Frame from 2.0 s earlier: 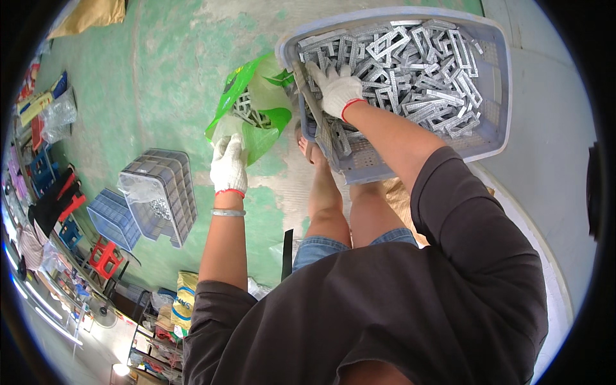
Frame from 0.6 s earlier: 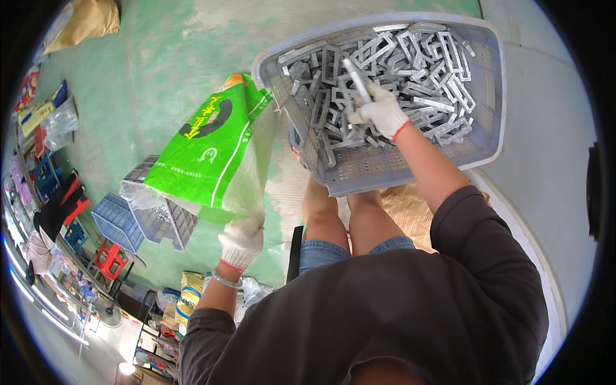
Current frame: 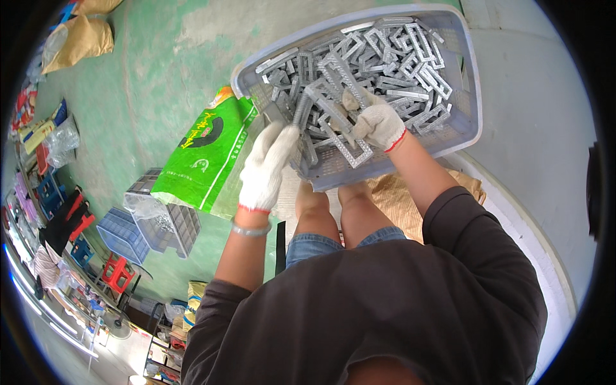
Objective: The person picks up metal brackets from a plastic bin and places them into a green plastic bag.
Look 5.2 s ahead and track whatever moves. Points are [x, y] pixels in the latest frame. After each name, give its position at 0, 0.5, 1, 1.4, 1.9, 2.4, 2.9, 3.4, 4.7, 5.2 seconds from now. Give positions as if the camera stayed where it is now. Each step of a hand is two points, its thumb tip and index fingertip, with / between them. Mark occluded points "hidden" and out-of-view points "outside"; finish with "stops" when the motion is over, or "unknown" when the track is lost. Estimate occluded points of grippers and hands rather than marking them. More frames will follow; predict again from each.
green plastic bag: [207, 154] [207, 154] [207, 154] [207, 154] [207, 154] [207, 154] [207, 154] [207, 154] [202, 171] [208, 150]
small bunch of metal brackets: [339, 108] [357, 115] [499, 201] hidden hidden hidden hidden hidden [191, 244] [199, 186]
left hand: [284, 139]/[279, 128] [324, 93]/[339, 66] unknown
right hand: [357, 131]/[344, 99] [382, 162]/[355, 119] [474, 259]/[454, 197] unknown

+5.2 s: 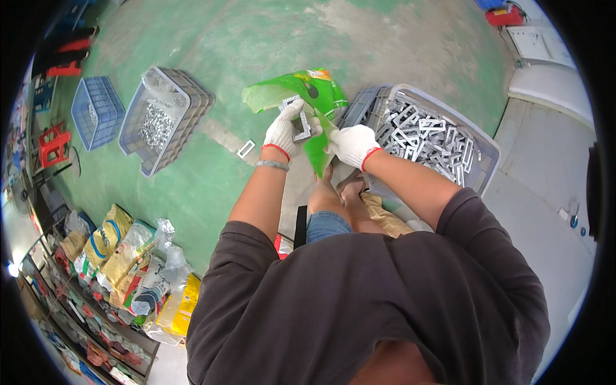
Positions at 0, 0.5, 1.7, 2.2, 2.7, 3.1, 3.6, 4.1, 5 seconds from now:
green plastic bag: [306, 101] [319, 99] [336, 108] [332, 121] stops
left hand: [297, 102]/[302, 105] [308, 99]/[307, 105] [267, 126]/[255, 120] [273, 179]/[249, 176] [314, 193]/[297, 188] [311, 197]/[293, 191] [314, 202]/[299, 197] [318, 204]/[302, 198] [330, 203]/[310, 196]
right hand: [333, 148]/[338, 145] [346, 149]/[346, 148] [415, 172]/[416, 155] [422, 170]/[424, 164] [418, 173]/[419, 163] [418, 185]/[416, 166] [418, 183]/[416, 163] [422, 184]/[418, 169] [425, 190]/[417, 164]

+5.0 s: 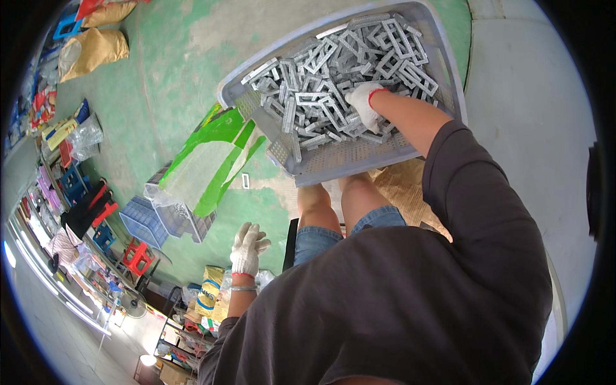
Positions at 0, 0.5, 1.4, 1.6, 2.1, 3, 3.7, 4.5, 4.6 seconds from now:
large bunch of metal brackets: hidden [338, 96] [328, 240] [374, 288] [305, 358] [208, 308] [176, 296] [181, 319] [180, 327]
rectangular metal bracket: hidden hidden [250, 289] [191, 299] [130, 291] hidden hidden hidden hidden
rectangular metal bracket: hidden hidden hidden hidden hidden hidden [161, 291] [158, 313] [158, 321]
left hand: [254, 228]/[251, 224] [293, 168]/[291, 153] [228, 313]/[268, 268] [160, 301]/[221, 295] [159, 312]/[125, 271] [170, 187]/[192, 172] [175, 314]/[148, 275] [171, 334]/[138, 296] [174, 346]/[143, 307]
right hand: [379, 131]/[356, 103] [348, 96]/[324, 78] [467, 284]/[149, 0] unknown

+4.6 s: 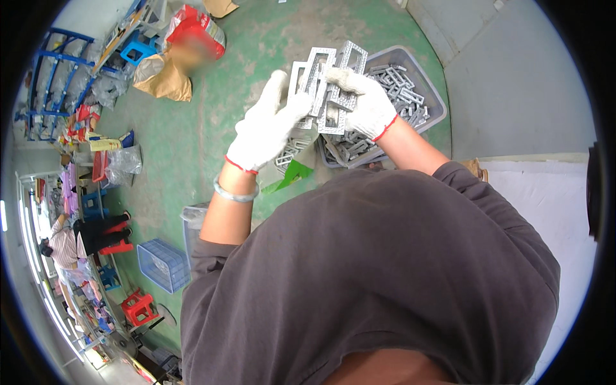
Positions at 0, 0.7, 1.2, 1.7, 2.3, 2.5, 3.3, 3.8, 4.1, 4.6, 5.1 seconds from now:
large bunch of metal brackets: [329, 89] [333, 88] [335, 100] [326, 100] [319, 105] [318, 102] [324, 90] [328, 96] [335, 106] [317, 108] [294, 101]
rectangular metal bracket: [317, 82] [284, 86] [276, 154] hidden hidden hidden hidden hidden hidden hidden hidden
rectangular metal bracket: [299, 94] [306, 95] [315, 105] [305, 109] [274, 98] [276, 100] [246, 102] [247, 122] [271, 164] hidden hidden
left hand: [313, 106]/[300, 85] [267, 92]/[293, 84] [266, 149]/[275, 146] [282, 106]/[289, 102] [298, 103]/[252, 90] [256, 84]/[290, 83] [217, 93]/[270, 81] [219, 114]/[270, 100] [261, 145]/[279, 149] [268, 120]/[297, 125] [265, 109]/[296, 104]
right hand: [339, 79]/[318, 73] [342, 74]/[324, 62] [343, 81]/[326, 76] [336, 86]/[318, 77] [311, 95]/[296, 88] [308, 93]/[291, 84] [322, 83]/[292, 74] [327, 84]/[305, 76] [330, 92]/[318, 91] [313, 90]/[299, 94] [298, 82]/[275, 81]

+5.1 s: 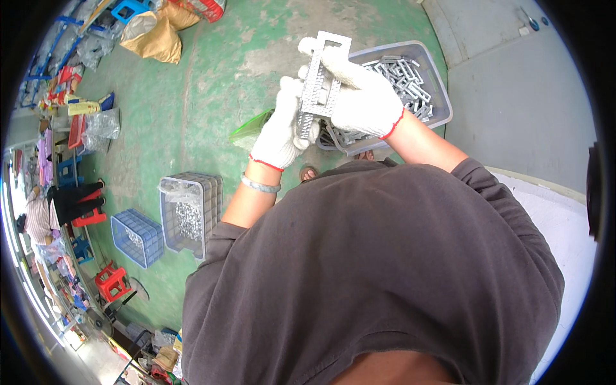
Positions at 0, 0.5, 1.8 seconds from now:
large bunch of metal brackets: [322, 79] [339, 63] [263, 111]
left hand: [285, 81]/[318, 82] [266, 88]/[303, 85] [242, 92]/[282, 75]
right hand: [336, 59]/[305, 52] [345, 47]/[313, 42] [307, 118]/[284, 72]

